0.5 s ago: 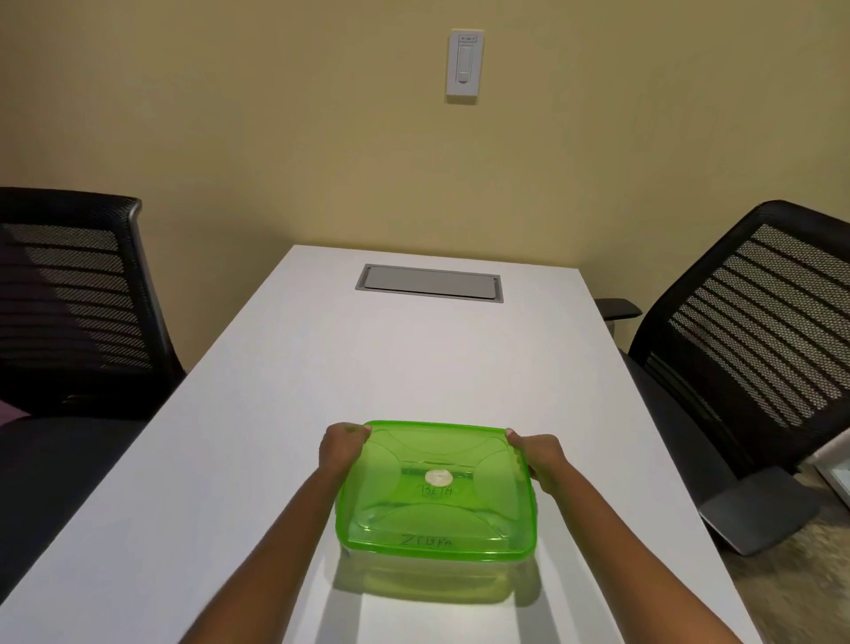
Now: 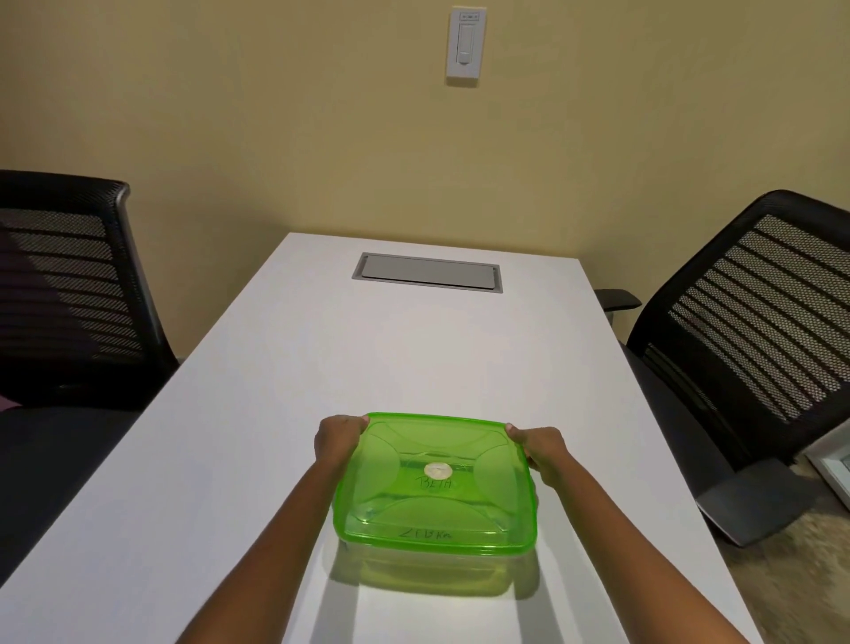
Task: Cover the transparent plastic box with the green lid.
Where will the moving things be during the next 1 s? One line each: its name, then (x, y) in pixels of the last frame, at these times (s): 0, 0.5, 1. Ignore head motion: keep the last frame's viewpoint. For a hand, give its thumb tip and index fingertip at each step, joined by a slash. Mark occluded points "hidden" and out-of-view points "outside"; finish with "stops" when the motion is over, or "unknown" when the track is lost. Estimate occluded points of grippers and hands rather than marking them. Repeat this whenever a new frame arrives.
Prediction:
left hand: (365, 420)/(362, 433) (339, 463)/(329, 484) (348, 462)/(329, 472)
right hand: (503, 429)/(523, 445) (525, 477)/(529, 507) (529, 479)/(537, 494)

